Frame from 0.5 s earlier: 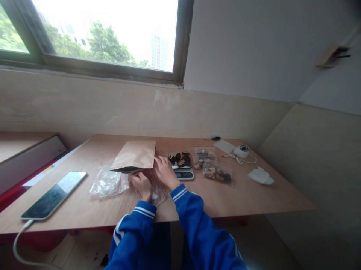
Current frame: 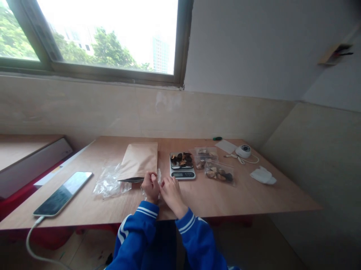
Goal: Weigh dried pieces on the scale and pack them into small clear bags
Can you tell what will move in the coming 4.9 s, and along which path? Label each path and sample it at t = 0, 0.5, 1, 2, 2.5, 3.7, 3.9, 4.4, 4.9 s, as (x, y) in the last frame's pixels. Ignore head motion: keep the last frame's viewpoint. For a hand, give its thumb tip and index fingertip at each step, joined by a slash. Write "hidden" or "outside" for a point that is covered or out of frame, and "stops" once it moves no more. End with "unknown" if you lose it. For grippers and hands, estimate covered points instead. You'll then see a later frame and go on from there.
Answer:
small clear zip bag: (157, 184) (165, 173) (167, 170) (169, 173) (166, 174) (168, 178) stops
bunch of dark dried pieces: (188, 160) (188, 160) (188, 160) (188, 160) (184, 158) (173, 163) (165, 179) stops
left hand: (152, 175)/(156, 177) (164, 184)/(164, 173) (167, 190)/(165, 176) (161, 177)/(160, 176) (157, 176)/(155, 176) (160, 178)/(158, 176) stops
right hand: (161, 186)/(160, 187) (169, 183)/(167, 184) (167, 183)/(167, 181) (187, 166)/(187, 156) (189, 163)/(186, 160) (167, 167)/(164, 162) (174, 158)/(170, 154) (179, 164)/(181, 155) (184, 161)/(185, 156)

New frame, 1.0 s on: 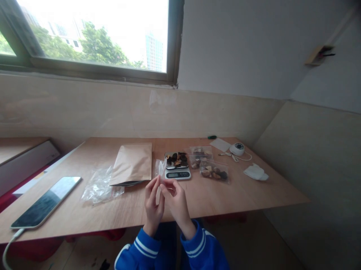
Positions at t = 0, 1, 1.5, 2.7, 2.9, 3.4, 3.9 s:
small clear zip bag: (161, 172) (164, 174) (161, 175) (162, 179) stops
bunch of dark dried pieces: (183, 160) (183, 160) (179, 158) (167, 165) (160, 181) stops
left hand: (161, 192)/(159, 178) (155, 179)/(154, 178) (151, 178)/(148, 178) (154, 179)/(152, 178) stops
right hand: (161, 185)/(161, 183) (182, 166)/(182, 156) (184, 163)/(181, 160) (161, 169)/(158, 164) (168, 159)/(164, 155) (174, 164)/(176, 155) (179, 161)/(180, 156)

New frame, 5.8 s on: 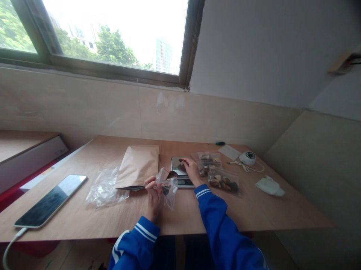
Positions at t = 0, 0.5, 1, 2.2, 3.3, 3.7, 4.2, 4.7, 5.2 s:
bunch of dark dried pieces: (182, 166) (180, 165) (166, 175) (169, 179) (166, 183) (164, 188) (167, 188) (174, 187) (171, 195)
left hand: (158, 185)/(156, 184) (158, 185)/(156, 184) (158, 185)/(156, 184) (156, 186)/(153, 188) (156, 186)/(153, 187) (156, 186)/(153, 187) (158, 185)/(156, 185) (161, 179)/(163, 174) (156, 179)/(158, 180)
right hand: (184, 162)/(180, 160) (181, 160)/(180, 159) (169, 170)/(164, 167) (175, 167)/(172, 168) (174, 173)/(171, 174) (171, 180)/(164, 182) (172, 184)/(172, 184) (186, 185)/(183, 183) (183, 187)/(181, 180)

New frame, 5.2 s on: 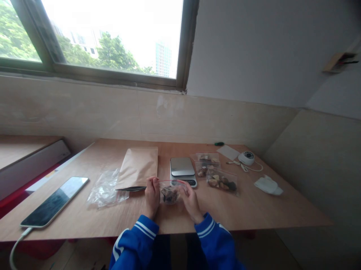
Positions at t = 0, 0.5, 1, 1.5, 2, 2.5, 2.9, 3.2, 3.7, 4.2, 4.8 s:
small clear zip bag: (169, 192) (173, 191) (172, 190) (174, 190) (177, 192) (179, 192) (177, 191) (172, 188) (177, 189) stops
bunch of dark dried pieces: (169, 195) (172, 193) (172, 192) (174, 192) (177, 195) (178, 195) (176, 193) (171, 190) (176, 191) stops
left hand: (155, 180)/(157, 180) (163, 180)/(164, 182) (157, 179)/(159, 182) (158, 178)/(159, 179) (165, 182)/(164, 181) (166, 181)/(165, 182) (163, 179)/(161, 180) (157, 177)/(156, 177) (162, 177)/(161, 178) stops
right hand: (180, 187)/(179, 180) (184, 185)/(181, 181) (184, 185)/(183, 181) (188, 184)/(188, 184) (193, 183)/(188, 184) (197, 183)/(188, 186) (193, 182)/(189, 185) (188, 184)/(185, 183) (192, 182)/(190, 181) (195, 183)/(191, 182) (196, 182)/(193, 182)

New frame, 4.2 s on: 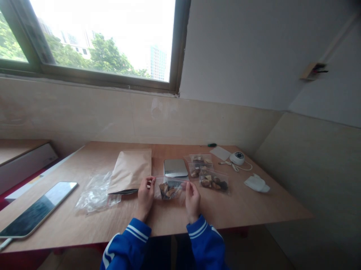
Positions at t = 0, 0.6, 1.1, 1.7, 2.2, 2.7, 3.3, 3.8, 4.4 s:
small clear zip bag: (171, 190) (171, 189) (173, 189) (172, 190) (172, 190) (171, 191) (170, 190) (170, 193) (165, 194)
left hand: (154, 180)/(154, 180) (155, 181)/(155, 181) (156, 182)/(155, 181) (157, 182)/(156, 181) (159, 183)/(158, 182) (159, 184)/(158, 184) (161, 185)/(160, 185) (161, 186)/(160, 186) (159, 189)/(160, 187)
right hand: (188, 183)/(184, 183) (189, 183)/(186, 183) (190, 183)/(188, 183) (187, 184)/(185, 183) (186, 184)/(183, 184) (183, 185)/(180, 183) (180, 187)/(178, 183) (179, 187)/(177, 188) (163, 188)/(162, 189)

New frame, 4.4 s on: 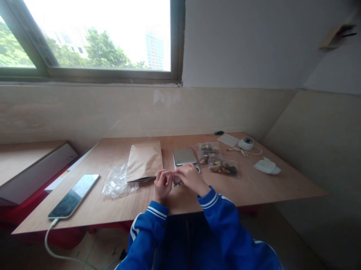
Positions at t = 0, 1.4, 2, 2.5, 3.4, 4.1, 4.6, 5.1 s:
brown kraft paper pouch: (145, 160) (145, 160) (145, 160) (145, 160) (144, 160) (149, 157) (159, 162) (158, 163)
small clear zip bag: (177, 179) (182, 179) (180, 182) (201, 183) (216, 160) stops
bunch of dark dried pieces: (177, 181) (180, 179) (180, 183) (201, 184) (215, 160) stops
left hand: (171, 175)/(172, 173) (169, 173)/(171, 172) (171, 175)/(172, 175) (182, 181)/(185, 179) (160, 172)/(162, 168) (143, 161)/(143, 158) (154, 171)/(157, 168) (153, 170)/(156, 168)
right hand: (175, 174)/(174, 175) (194, 172)/(188, 174) (186, 174)/(183, 176) (203, 174)/(196, 175) (214, 166)/(212, 157) (151, 181)/(151, 177) unknown

